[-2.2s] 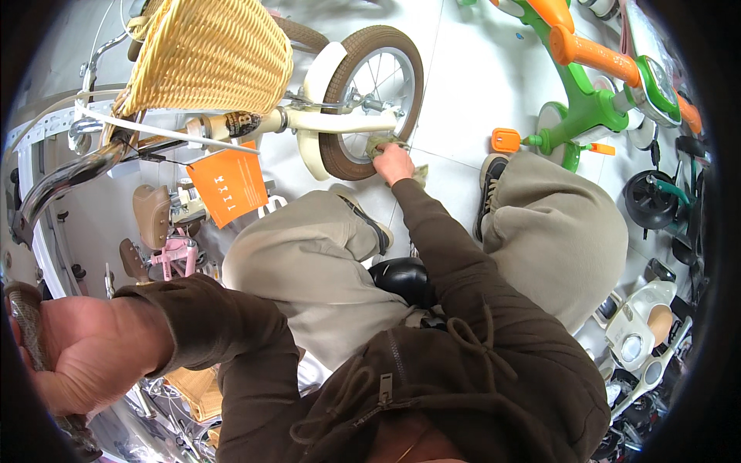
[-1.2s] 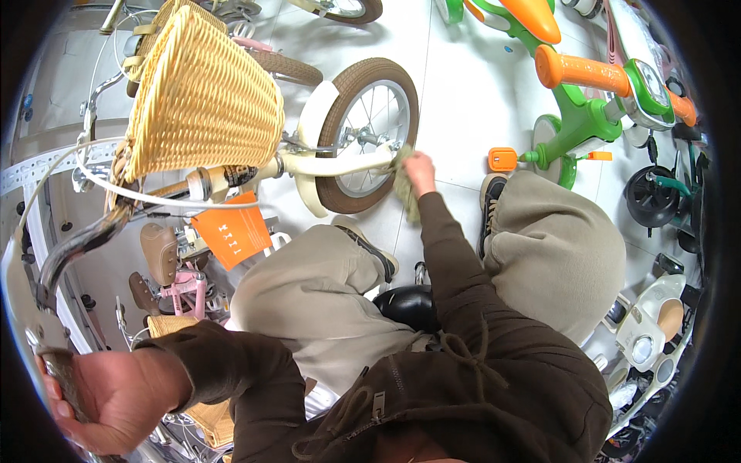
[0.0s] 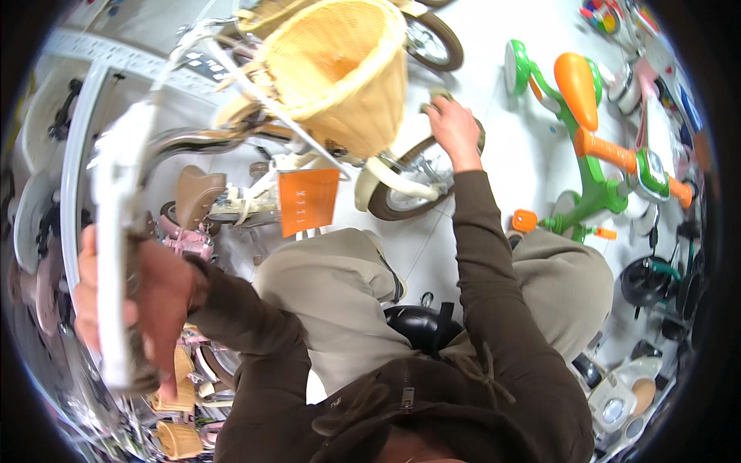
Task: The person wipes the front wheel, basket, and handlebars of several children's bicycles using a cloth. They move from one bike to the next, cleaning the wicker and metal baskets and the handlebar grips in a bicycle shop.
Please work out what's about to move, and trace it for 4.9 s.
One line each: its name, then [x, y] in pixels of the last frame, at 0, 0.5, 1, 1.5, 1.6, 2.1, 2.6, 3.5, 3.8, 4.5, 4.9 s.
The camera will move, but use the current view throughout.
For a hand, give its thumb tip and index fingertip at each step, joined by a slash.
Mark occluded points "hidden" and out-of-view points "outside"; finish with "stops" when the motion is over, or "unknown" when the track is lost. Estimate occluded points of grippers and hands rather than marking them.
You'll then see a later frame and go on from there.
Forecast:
olive green cloth: [441, 100] [472, 143] [458, 226] [482, 180] [471, 183] [437, 187] [403, 157] [472, 220] [474, 227] [420, 139] [446, 170]
cream children's bicycle with wicker basket: [315, 144] [285, 190] [317, 193] [307, 194] [299, 197] [292, 222] [285, 236] [315, 205] [304, 201] [285, 214] [288, 216]
left hand: [168, 389]/[113, 333] [147, 337]/[135, 317] [151, 259]/[146, 237] [144, 251]/[138, 245] [141, 249]/[135, 243] [142, 255]/[132, 248] [142, 253]/[132, 245] [146, 238]/[136, 229] [146, 237]/[135, 228] [139, 251]/[128, 240] [139, 250]/[128, 237]
right hand: [429, 110]/[433, 107] [463, 148]/[469, 146] [443, 186]/[445, 186] [484, 174]/[493, 168] [472, 180]/[477, 175] [435, 187]/[433, 186] [401, 160]/[386, 151] [465, 222]/[464, 216] [454, 229]/[458, 224] [419, 140]/[400, 132] [434, 168]/[418, 164]

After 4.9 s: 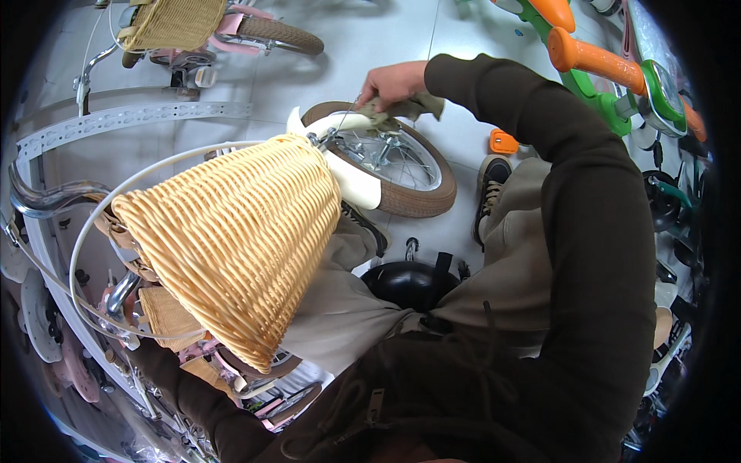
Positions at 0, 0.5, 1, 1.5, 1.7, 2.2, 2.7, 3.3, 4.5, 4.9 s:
olive green cloth: [396, 109] [417, 132] [419, 119] [427, 118] [416, 135] [393, 165] [374, 161] [387, 144] [386, 135] [383, 142]
cream children's bicycle with wicker basket: [243, 208] [246, 195] [227, 200] [203, 175] [203, 175] [227, 139] [230, 127] stops
left hand: [127, 297]/[114, 291] [128, 298]/[114, 292] [143, 345]/[87, 310] [409, 319]/[412, 311] [351, 160]/[343, 146] [344, 135]/[350, 140] [348, 130]/[351, 134] [336, 130]/[353, 132] [347, 126]/[357, 125] [325, 127]/[354, 127]
right hand: [380, 111]/[361, 111] [406, 133]/[406, 125] [430, 132]/[417, 114] [406, 94]/[401, 66] [402, 108]/[399, 77] [386, 148]/[390, 122] [370, 155]/[362, 132] [381, 148]/[381, 123] [379, 141]/[386, 120] [376, 146]/[381, 124]

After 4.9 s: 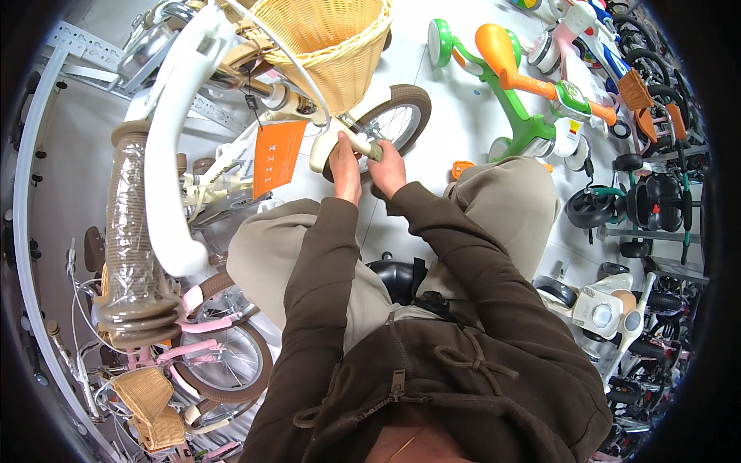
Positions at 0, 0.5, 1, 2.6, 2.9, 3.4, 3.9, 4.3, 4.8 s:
olive green cloth: [376, 157] [340, 142] [353, 118] [375, 137] [375, 133] [378, 123] [358, 103] [378, 90] [358, 132]
cream children's bicycle with wicker basket: [286, 100] [289, 99] [287, 115] [280, 106] [279, 106] [280, 105] [281, 104] [285, 104] [287, 121]
left hand: [339, 133]/[357, 141] [333, 140]/[348, 129] [330, 142]/[354, 131] [360, 141]/[356, 139] [359, 142]/[353, 139] [360, 142]/[357, 140] [362, 142]/[357, 140] [365, 141]/[359, 140] [339, 137]/[350, 132]
right hand: [371, 159]/[376, 144] [345, 147]/[340, 129] [345, 148]/[340, 125] [373, 142]/[374, 116] [373, 139]/[374, 115] [384, 131]/[375, 110] [362, 89]/[358, 84] [383, 93]/[383, 78] [361, 152]/[352, 127]

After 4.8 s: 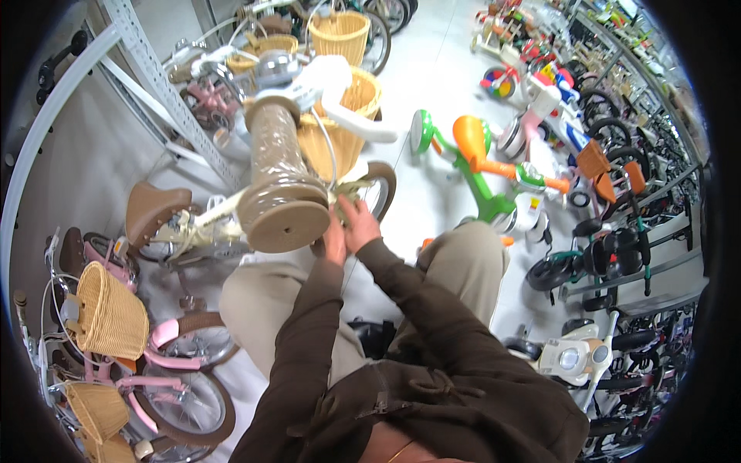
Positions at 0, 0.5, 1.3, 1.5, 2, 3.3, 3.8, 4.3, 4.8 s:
olive green cloth: [346, 204] [337, 198] [352, 225] [354, 223] [357, 218] [356, 215] [371, 227] [366, 226] [361, 218]
cream children's bicycle with wicker basket: [289, 183] [282, 180] [279, 178] [280, 180] [275, 172] stops
left hand: [327, 207]/[336, 204] [322, 210]/[334, 204] [343, 216]/[338, 216] [348, 215]/[339, 212] [346, 213]/[337, 212] [310, 210]/[333, 209] [317, 210]/[332, 210] [329, 209]/[338, 211] [341, 210]/[340, 212]
right hand: [347, 221]/[341, 198] [337, 218]/[325, 208] [345, 231]/[355, 211] [358, 232]/[363, 212] [358, 235]/[360, 211] [354, 246]/[342, 230] [370, 243]/[365, 229] [365, 238]/[372, 219] [364, 230]/[368, 212]

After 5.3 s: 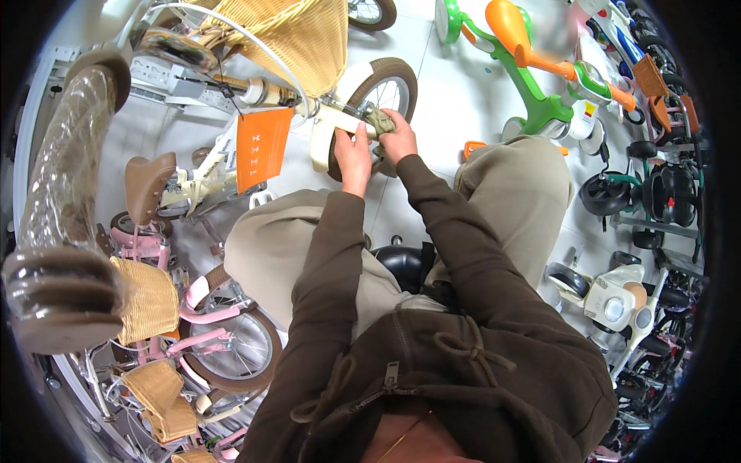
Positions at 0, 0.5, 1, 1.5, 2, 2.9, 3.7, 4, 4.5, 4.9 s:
olive green cloth: [381, 123] [376, 131] [322, 124] [333, 130] [397, 125] [362, 153] [378, 138] [396, 143] [399, 142] [427, 128]
cream children's bicycle with wicker basket: [266, 93] [276, 88] [283, 87] [295, 79] [282, 79] [259, 100] [271, 113] stops
left hand: [360, 124]/[357, 121] [358, 123]/[361, 122] [306, 146]/[310, 145] [300, 150]/[307, 147] [337, 135]/[333, 130] [345, 123]/[315, 132] [350, 135]/[328, 128] stops
right hand: [386, 133]/[386, 113] [376, 134]/[370, 105] [332, 149]/[312, 133] [319, 157]/[320, 151] [402, 116]/[394, 88] [372, 157]/[358, 136] [377, 150]/[379, 122] [405, 145]/[417, 125] [400, 129]/[402, 121] [428, 121]/[438, 117]

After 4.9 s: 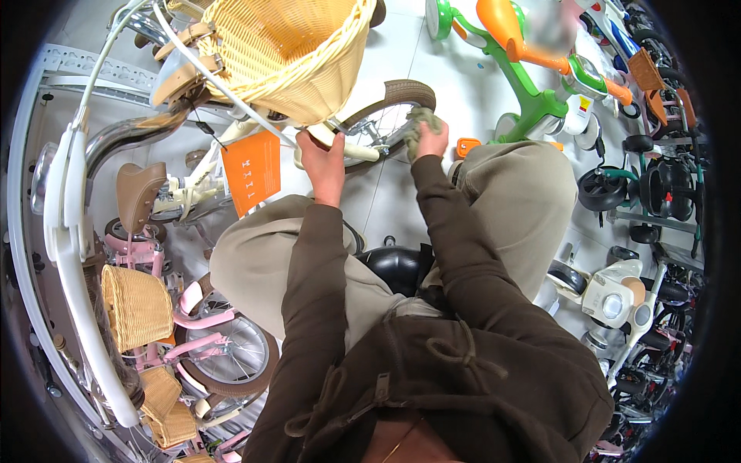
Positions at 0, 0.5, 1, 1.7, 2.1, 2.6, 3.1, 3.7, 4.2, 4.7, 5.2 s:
olive green cloth: [419, 126] [379, 127] [370, 130] [392, 134] [373, 156] [388, 149] [406, 104] [383, 136] [344, 154] [347, 142] [370, 131]
cream children's bicycle with wicker basket: [257, 118] [253, 117] [253, 113] [252, 118] [257, 102] [292, 106] [265, 113] [283, 115] [286, 109] [266, 118] [280, 109]
left hand: [337, 134]/[317, 128] [339, 133]/[318, 133] [339, 132]/[318, 132] [340, 133]/[317, 132] [343, 131]/[319, 126] [357, 142]/[340, 132] [205, 168]/[216, 187] [153, 214]/[152, 191] [157, 203]/[159, 182] [154, 194]/[149, 178] [158, 173]/[155, 161]
right hand: [420, 119]/[430, 114] [382, 143]/[374, 132] [373, 143]/[366, 129] [390, 134]/[388, 125] [370, 142]/[368, 130] [384, 127]/[378, 113] [374, 71]/[377, 67] [362, 115]/[359, 92] [324, 128]/[326, 93] [333, 117]/[332, 85] [362, 110]/[360, 76]

